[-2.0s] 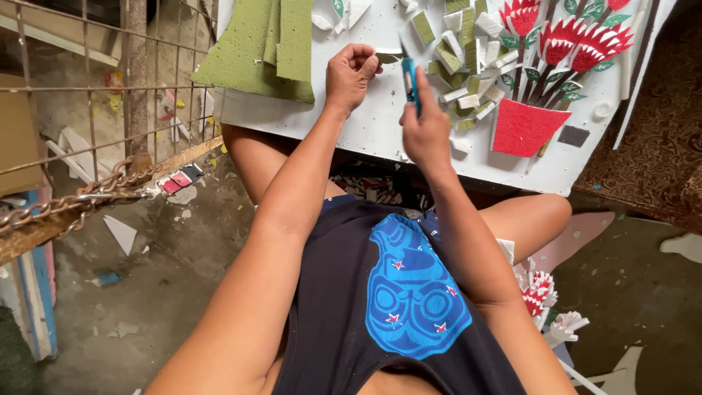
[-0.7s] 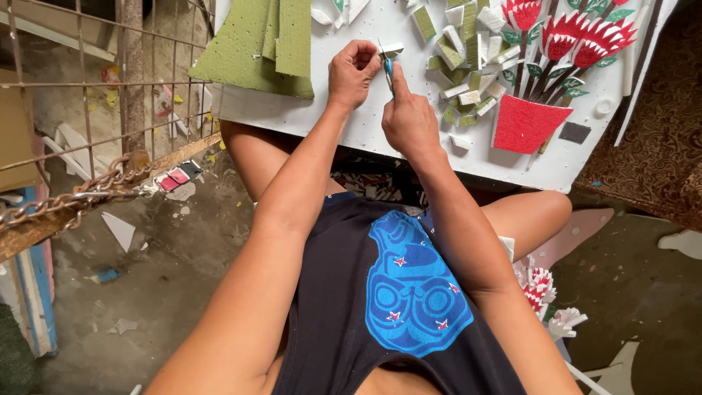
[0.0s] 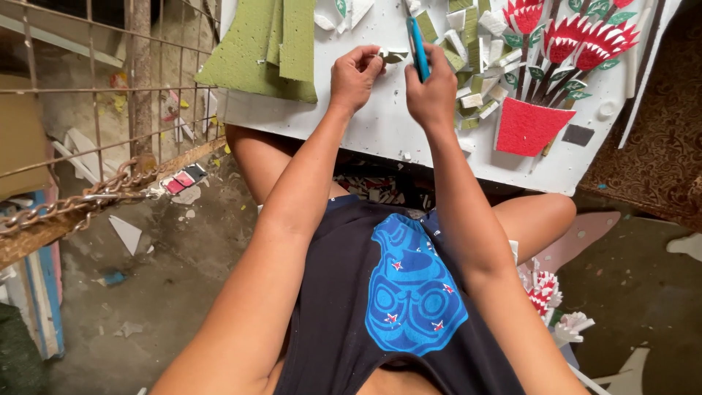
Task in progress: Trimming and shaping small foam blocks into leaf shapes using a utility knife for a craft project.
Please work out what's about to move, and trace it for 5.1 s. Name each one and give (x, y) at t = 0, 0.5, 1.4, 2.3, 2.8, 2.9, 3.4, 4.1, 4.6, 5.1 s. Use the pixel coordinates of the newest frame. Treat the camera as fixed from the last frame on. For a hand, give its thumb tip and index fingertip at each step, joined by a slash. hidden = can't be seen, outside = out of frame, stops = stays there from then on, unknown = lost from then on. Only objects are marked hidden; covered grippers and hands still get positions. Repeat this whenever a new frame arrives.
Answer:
blue utility knife: (418, 46) (412, 47) (421, 171) (437, 130) (424, 83) (423, 84) (420, 83) (418, 80) (416, 71) (415, 77)
green and white foam leaf: (392, 57) (389, 59) hidden (393, 6) (393, 6) (393, 6) (393, 6) hidden hidden hidden
green and white foam block: (427, 26) (427, 26) (427, 26) (402, 58) stops
left hand: (382, 57)/(382, 50) (376, 55)/(381, 55) (415, 21)/(414, 18) (402, 61)/(400, 38) (404, 55)/(403, 45) (403, 55)/(402, 45) (404, 55)/(403, 46) (403, 58)/(402, 48) (403, 60)/(401, 50) (401, 63)/(402, 57)
right hand: (411, 65)/(414, 55) (407, 68)/(408, 50) (415, 184)/(414, 175) (435, 151)/(443, 123) (423, 109)/(435, 73) (423, 108)/(433, 74) (422, 110)/(430, 74) (423, 113)/(426, 74) (422, 104)/(423, 65) (422, 113)/(424, 74)

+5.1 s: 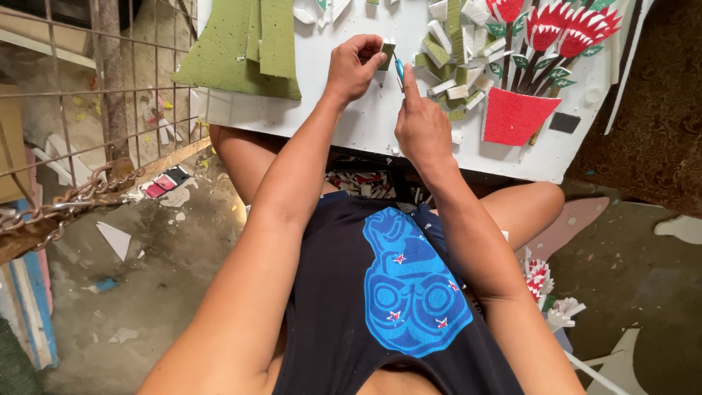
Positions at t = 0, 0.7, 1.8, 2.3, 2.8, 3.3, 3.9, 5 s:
blue utility knife: (399, 69) (396, 62) (404, 78) (400, 78) (398, 83) (396, 79) (395, 85) (408, 83)
left hand: (384, 55)/(385, 49) (385, 56)/(384, 52) (382, 56)/(381, 49) (382, 64)/(381, 49) (381, 63)/(377, 50) (382, 64)/(378, 50) (380, 62)/(376, 48) (378, 56)/(375, 35)

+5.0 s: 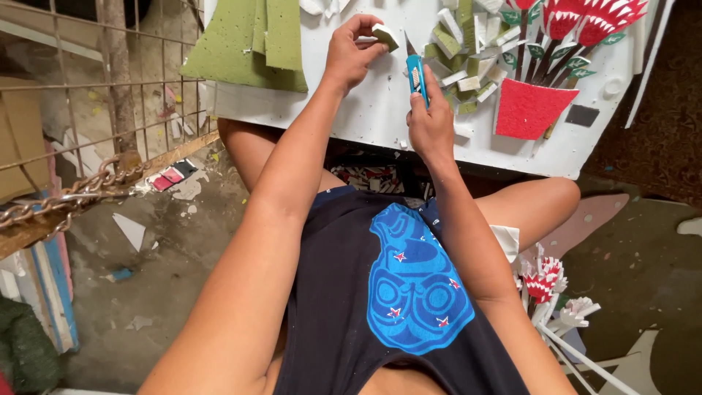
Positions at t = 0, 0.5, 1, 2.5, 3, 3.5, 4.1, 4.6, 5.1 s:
blue utility knife: (416, 75) (408, 75) (405, 75) (405, 75) (398, 57) (397, 50) (396, 52) (394, 48) (421, 15)
green and white foam block: (385, 37) (384, 38) (384, 41) (382, 19) stops
left hand: (386, 47)/(382, 25) (386, 47)/(381, 34) (386, 49)/(381, 37) (384, 30)/(381, 22) (380, 29)/(378, 23) stops
right hand: (417, 95)/(425, 65) (411, 93)/(415, 66) (407, 93)/(411, 65) (407, 96)/(413, 65) (404, 84)/(409, 47) (405, 74)/(406, 39) (407, 73)/(403, 42) (406, 69)/(401, 37) (400, 37)/(414, 31)

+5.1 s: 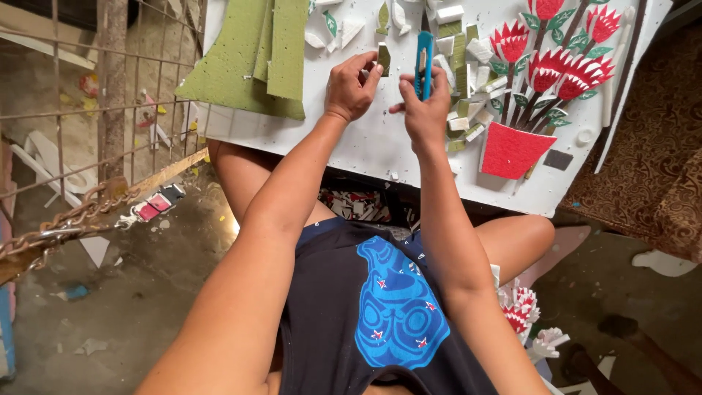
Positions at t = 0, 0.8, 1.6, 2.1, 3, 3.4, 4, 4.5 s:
blue utility knife: (423, 60) (422, 77) (397, 96) (398, 97) (402, 92) (399, 104) (401, 95) (395, 103)
right hand: (402, 79)/(416, 74) (400, 93)/(414, 83) (395, 121)/(410, 90) (399, 122)/(410, 87) (404, 108)/(411, 80) (400, 119)/(407, 94) (406, 107)/(404, 89) (401, 116)/(400, 97)

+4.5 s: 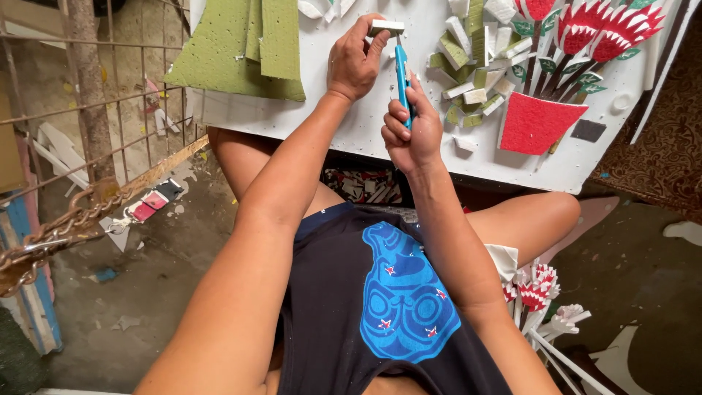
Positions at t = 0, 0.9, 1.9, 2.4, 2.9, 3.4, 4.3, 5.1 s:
blue utility knife: (401, 75) (404, 79) (399, 74) (397, 67) (396, 69) (395, 67) (395, 65) (391, 61)
right hand: (409, 90)/(408, 67) (411, 93)/(408, 67) (404, 88)/(401, 63) (402, 79)/(399, 55) (401, 84)/(399, 58) (400, 82)/(400, 56) (398, 81)/(397, 54) (394, 94)/(402, 49)

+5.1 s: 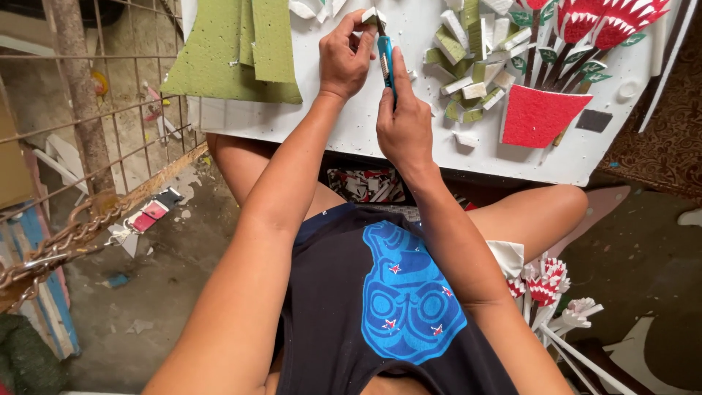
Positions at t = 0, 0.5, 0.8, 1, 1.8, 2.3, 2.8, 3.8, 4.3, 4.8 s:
blue utility knife: (386, 61) (386, 52) (386, 45) (385, 41) (405, 55) (411, 90) (400, 81) (394, 73) (410, 138) (442, 163)
green and white foam block: (374, 19) (373, 21) (373, 21) (374, 21) (367, 14) (374, 21) (378, 22) (380, 25) (382, 25) outside
left hand: (373, 26)/(373, 17) (372, 28)/(375, 15) (373, 29)/(376, 18) (372, 29)/(377, 21) (365, 20)/outside (374, 23)/(366, 9) (383, 27)/(379, 24) (385, 26)/(379, 21) (375, 29)/(381, 20) outside
right hand: (390, 94)/(397, 48) (389, 92)/(396, 46) (392, 80)/(395, 33) (392, 74)/(395, 28) (396, 79)/(405, 61) (405, 112)/(405, 100) (398, 102)/(408, 68) (396, 99)/(404, 62) (412, 158)/(422, 124) (436, 176)/(440, 161)

